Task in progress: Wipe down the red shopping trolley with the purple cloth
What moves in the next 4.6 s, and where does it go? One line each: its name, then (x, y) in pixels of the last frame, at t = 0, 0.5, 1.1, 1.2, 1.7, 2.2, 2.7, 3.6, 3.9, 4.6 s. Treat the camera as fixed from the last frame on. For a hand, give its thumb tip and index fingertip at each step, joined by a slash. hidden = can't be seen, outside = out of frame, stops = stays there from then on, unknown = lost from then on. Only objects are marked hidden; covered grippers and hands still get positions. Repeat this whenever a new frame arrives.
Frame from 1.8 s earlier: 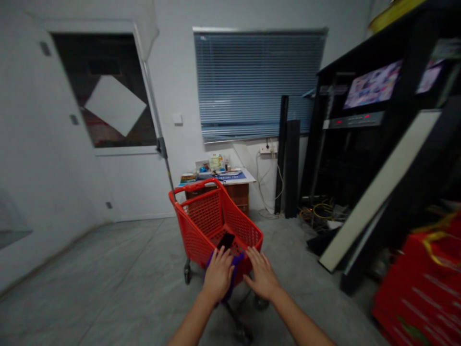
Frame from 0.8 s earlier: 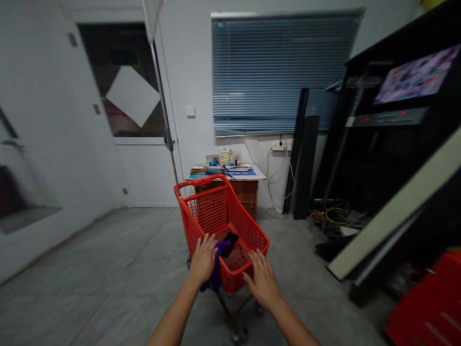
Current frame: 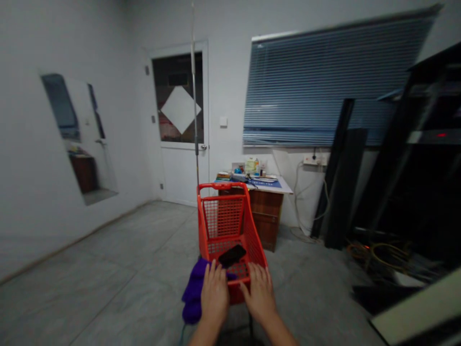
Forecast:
red shopping trolley: (229, 240) (222, 237) (218, 236) (218, 235) (217, 236) (218, 238) (219, 239) (225, 239) stops
purple cloth: (197, 288) (197, 284) (220, 278) (211, 289) (216, 279) (205, 280) (196, 281) (216, 290) (195, 287) (196, 283)
left hand: (221, 278)/(226, 269) (213, 285)/(209, 266) (219, 274)/(220, 263) (209, 270)/(211, 262) (215, 271)/(219, 260) (205, 271)/(209, 262) (197, 268)/(201, 261) (215, 271)/(219, 263) (194, 264)/(198, 259) (195, 268)/(198, 259)
right hand: (241, 280)/(247, 263) (223, 279)/(231, 262) (222, 279)/(226, 263) (222, 279)/(227, 262) (218, 275)/(224, 260) (221, 276)/(225, 267) (212, 285)/(218, 264) (223, 284)/(229, 267) (223, 284)/(227, 265) (229, 276)/(230, 259)

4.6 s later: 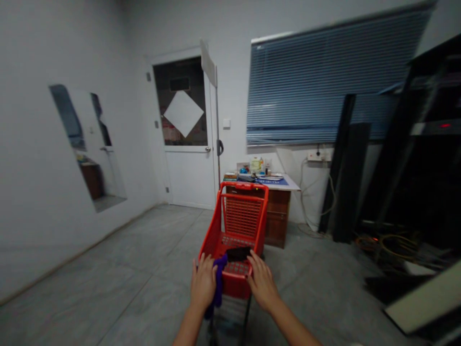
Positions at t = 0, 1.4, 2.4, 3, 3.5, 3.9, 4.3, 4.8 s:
red shopping trolley: (238, 239) (239, 239) (253, 238) (260, 242) stops
purple cloth: (217, 281) (210, 287) (224, 276) (232, 275) (231, 271) (218, 274) (221, 280) (233, 273)
left hand: (214, 266)/(216, 259) (205, 270)/(205, 264) (223, 261)/(226, 252) (231, 260)/(233, 255) (235, 258)/(237, 252) (218, 262)/(219, 256) (217, 265)/(222, 256) (231, 262)/(234, 254)
right hand: (247, 273)/(247, 256) (228, 256)/(231, 248) (237, 260)/(239, 243) (239, 265)/(242, 246) (237, 261)/(241, 243) (236, 264)/(242, 245) (237, 264)/(242, 245) (243, 256)/(244, 244)

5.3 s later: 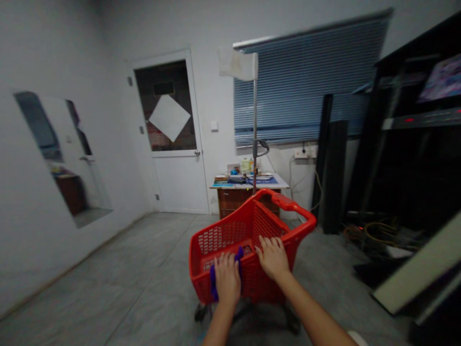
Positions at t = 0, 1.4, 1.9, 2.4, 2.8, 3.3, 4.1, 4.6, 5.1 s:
red shopping trolley: (251, 245) (252, 249) (253, 249) (249, 248) (250, 247) (247, 242) (247, 240) (244, 239) (242, 237)
purple cloth: (230, 272) (243, 273) (245, 272) (231, 267) (240, 265) (257, 261) (243, 261) (252, 261) (261, 260)
left hand: (233, 262)/(233, 254) (241, 253)/(242, 248) (245, 251)/(245, 247) (230, 250)/(231, 247) (239, 243)/(240, 241) (255, 240)/(257, 236) (240, 242)/(242, 238) (249, 238)/(252, 234) (263, 243)/(267, 235)
right hand: (257, 245)/(260, 236) (263, 253)/(264, 240) (278, 246)/(278, 235) (271, 250)/(272, 236) (268, 244)/(269, 232) (269, 241)/(270, 231) (277, 243)/(281, 228) (273, 244)/(277, 226) (277, 250)/(279, 230)

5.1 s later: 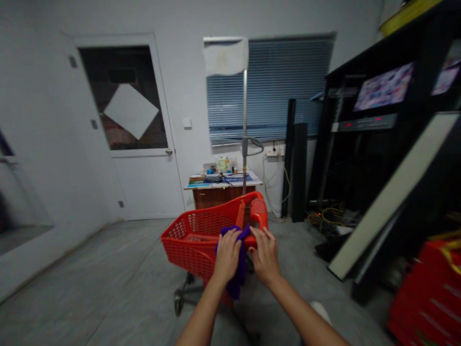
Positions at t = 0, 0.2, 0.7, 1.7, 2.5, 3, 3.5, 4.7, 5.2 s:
red shopping trolley: (218, 238) (218, 238) (217, 233) (222, 231) (229, 233) (228, 236) stops
purple cloth: (236, 259) (220, 262) (225, 259) (223, 246) (212, 257) (215, 234) (215, 226) (217, 246) (224, 237)
left hand: (238, 241)/(242, 232) (216, 241)/(219, 234) (222, 239)/(227, 231) (224, 240)/(229, 230) (208, 240)/(213, 231) (220, 244)/(220, 228) (217, 236)/(218, 223) (215, 230)/(213, 220) (225, 237)/(224, 223)
right hand: (250, 246)/(252, 227) (259, 231)/(258, 217) (252, 232)/(248, 218) (246, 229)/(247, 215) (250, 226)/(247, 216) (244, 231)/(241, 220) (235, 234)/(233, 221) (253, 233)/(251, 223) (252, 232)/(249, 222)

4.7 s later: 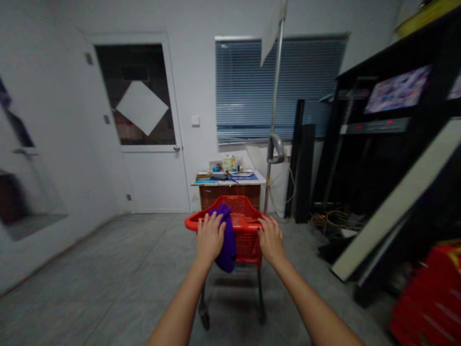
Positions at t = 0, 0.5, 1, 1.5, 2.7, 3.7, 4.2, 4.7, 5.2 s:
red shopping trolley: (233, 231) (233, 231) (230, 230) (227, 224) (228, 229) (228, 235) (230, 236) (234, 239) (238, 239)
purple cloth: (225, 239) (233, 231) (235, 235) (237, 229) (226, 230) (224, 240) (205, 244) (198, 250) (197, 261)
left hand: (224, 224)/(222, 214) (234, 231)/(232, 217) (235, 226)/(234, 216) (241, 228)/(239, 217) (228, 228)/(228, 216) (225, 238)/(226, 226) (206, 230)/(208, 221) (196, 234)/(202, 224) (192, 237)/(197, 225)
right hand: (260, 228)/(258, 219) (259, 227)/(256, 218) (258, 229)/(255, 218) (258, 230)/(258, 218) (251, 229)/(249, 219) unknown

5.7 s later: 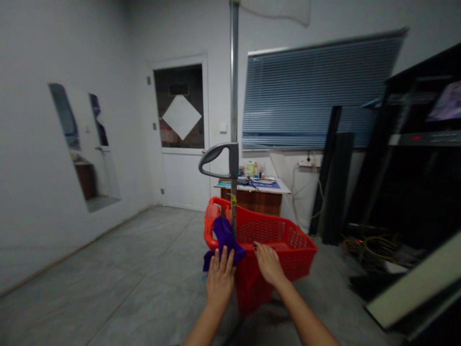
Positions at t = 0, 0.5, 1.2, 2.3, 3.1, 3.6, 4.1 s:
red shopping trolley: (258, 248) (260, 251) (257, 248) (257, 246) (256, 245) (254, 243) (250, 243)
purple cloth: (224, 244) (226, 254) (239, 254) (223, 253) (244, 256) (239, 254) (234, 252)
left hand: (229, 266)/(233, 250) (248, 254)/(246, 238) (254, 255)/(253, 245) (239, 249)/(243, 240) (253, 251)/(254, 244) (251, 251)/(253, 243) (243, 250)/(245, 242)
right hand: (256, 250)/(253, 243) (263, 255)/(261, 246) (265, 260)/(264, 252) (263, 260)/(262, 252) (264, 264)/(265, 250) (263, 265)/(264, 252) (268, 274)/(274, 258)

